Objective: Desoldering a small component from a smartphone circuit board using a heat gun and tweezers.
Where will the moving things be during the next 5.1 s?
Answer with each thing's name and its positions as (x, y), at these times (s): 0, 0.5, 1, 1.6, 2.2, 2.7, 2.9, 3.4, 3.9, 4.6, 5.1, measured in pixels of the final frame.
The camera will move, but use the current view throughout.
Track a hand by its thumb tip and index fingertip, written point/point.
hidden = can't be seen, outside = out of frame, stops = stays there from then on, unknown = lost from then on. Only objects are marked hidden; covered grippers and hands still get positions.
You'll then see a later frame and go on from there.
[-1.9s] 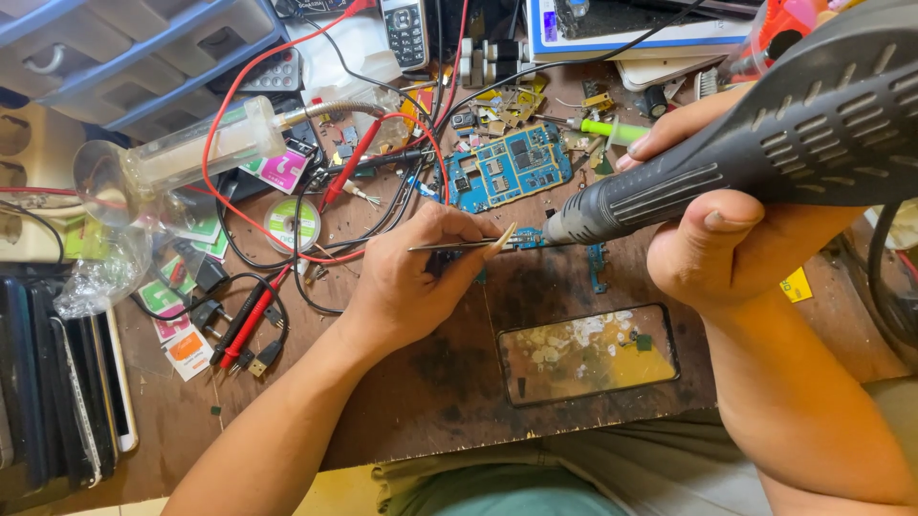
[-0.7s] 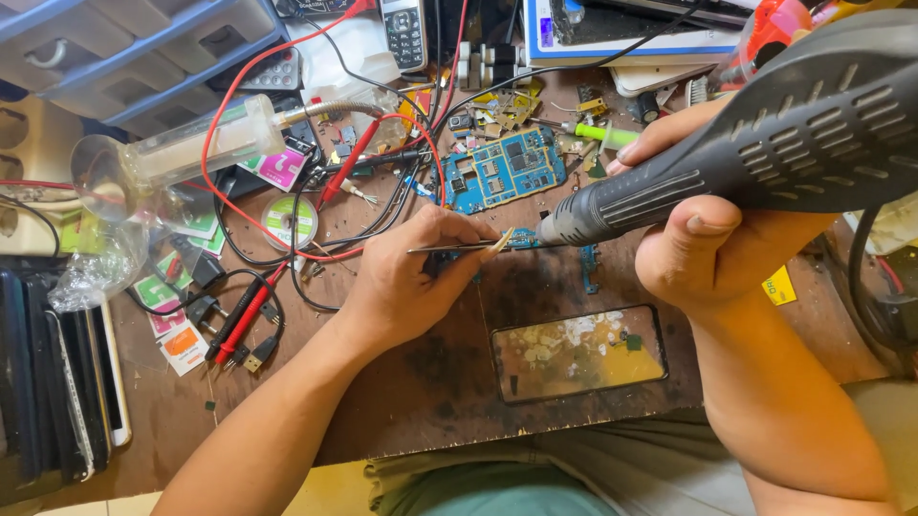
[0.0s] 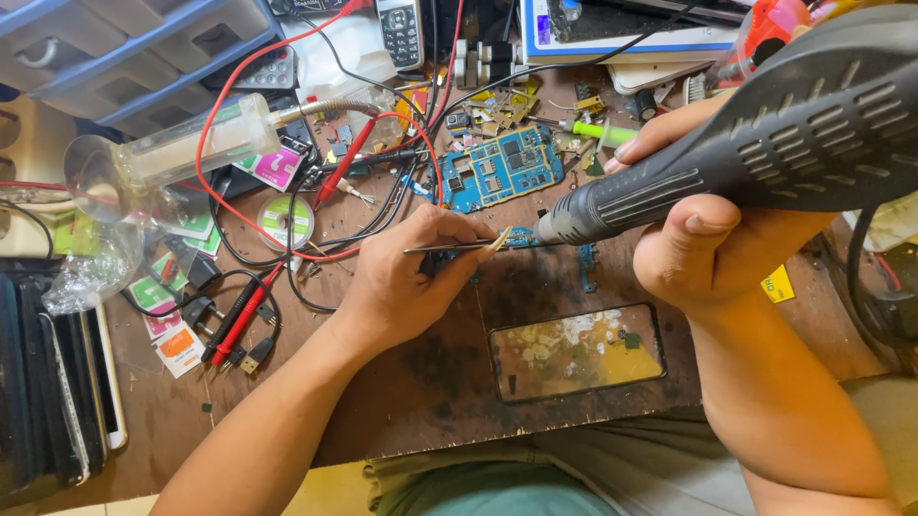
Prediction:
black hot air gun: (734, 153) (736, 155) (733, 154) (733, 153) (761, 146) (781, 153) (773, 147) (772, 147) (751, 154) (742, 153) (743, 152)
right hand: (704, 206)/(744, 78) (704, 207)/(777, 78) (702, 204)/(752, 73) (703, 207)/(765, 72) (694, 208)/(783, 72) (728, 217)/(840, 90) (726, 212)/(843, 107) (745, 207)/(844, 91) (721, 201)/(822, 98) (721, 203)/(807, 106) (724, 209)/(812, 101)

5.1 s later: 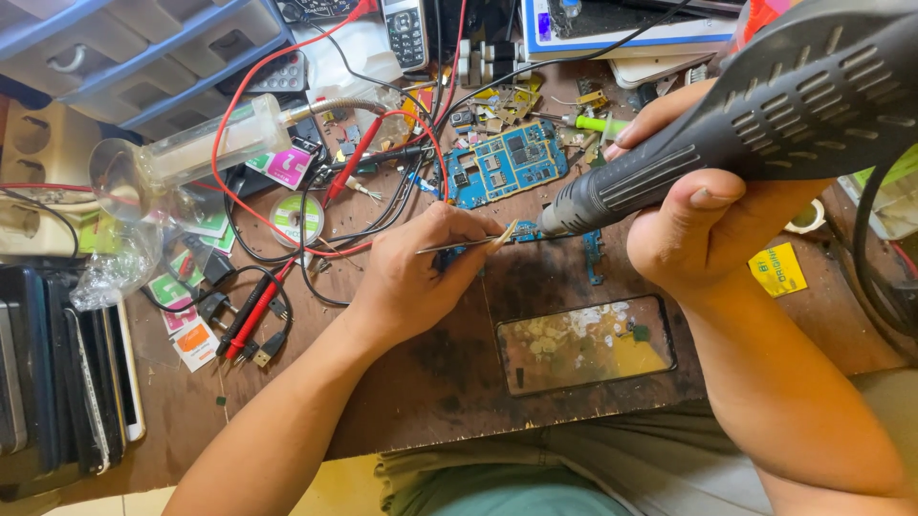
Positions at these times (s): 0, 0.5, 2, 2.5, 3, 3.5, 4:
right hand: (715, 183)/(796, 72) (709, 175)/(784, 58) (714, 179)/(803, 60) (714, 179)/(797, 67) (715, 180)/(805, 66) (716, 180)/(821, 71) (713, 177)/(804, 70)

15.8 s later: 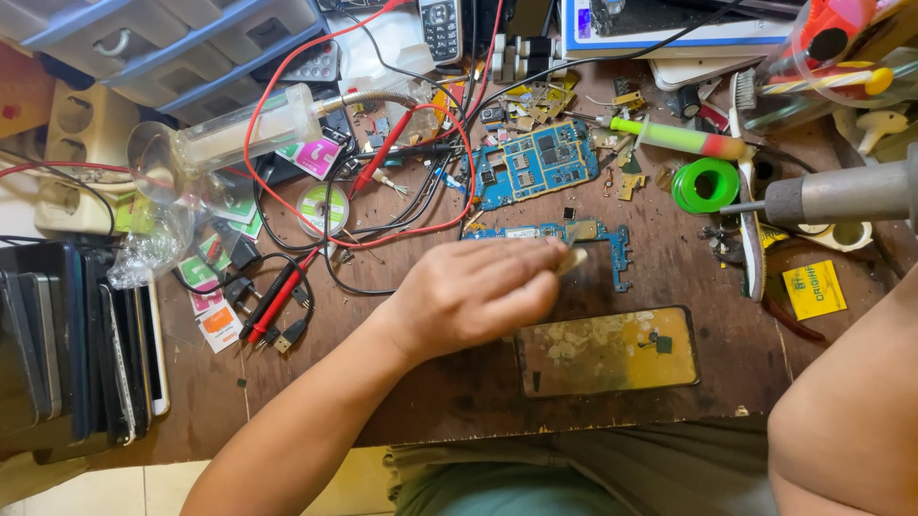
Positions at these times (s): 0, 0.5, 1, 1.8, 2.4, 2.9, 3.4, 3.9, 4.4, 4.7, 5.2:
black hot air gun: hidden hidden hidden (810, 151) (822, 154) (816, 154) (801, 157) (797, 156) (792, 157) stops
metal tweezers: hidden (500, 201) (510, 206) hidden hidden (472, 226) (485, 223) (466, 220) (481, 222) stops
small metal shield piece: hidden (568, 212) (570, 215) hidden hidden (542, 217) stops
left hand: (552, 281)/(552, 284) (521, 208)/(502, 191) (529, 211)/(508, 202) (541, 253)/(539, 269) (550, 275)/(546, 285) (501, 222)/(488, 212) (508, 227)/(488, 214) (500, 221)/(476, 215) (505, 226)/(482, 211) stops

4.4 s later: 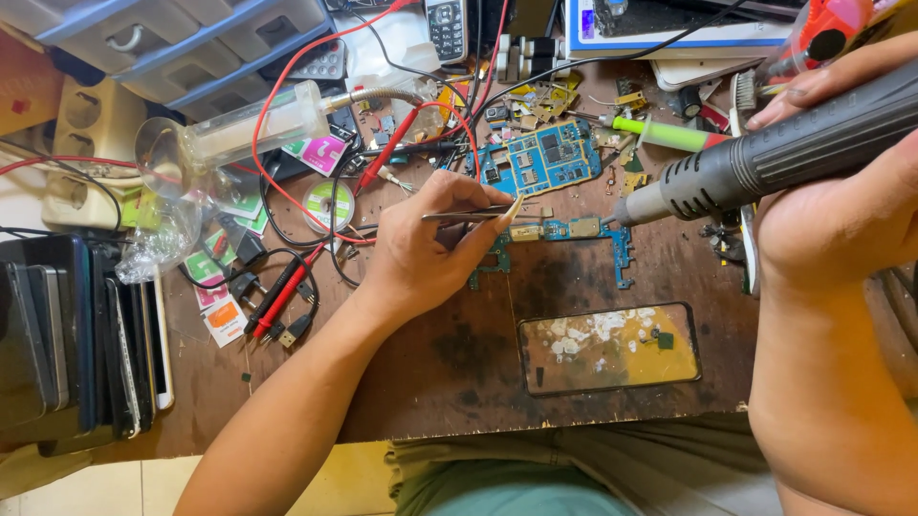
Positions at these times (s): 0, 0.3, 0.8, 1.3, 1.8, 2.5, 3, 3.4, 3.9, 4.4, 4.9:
metal tweezers: (480, 216) (484, 216) (483, 217) (485, 215) (476, 221) (486, 237) (487, 236) (490, 238) (488, 235) (479, 246) (492, 263)
left hand: (504, 221)/(482, 206) (505, 220)/(486, 208) (504, 221)/(488, 208) (506, 219)/(486, 213) (499, 223)/(482, 215) (505, 240)/(502, 225) (506, 241)/(500, 225) (506, 241)/(501, 227) (507, 238)/(502, 224) (505, 243)/(503, 231) (493, 267)/(488, 272)

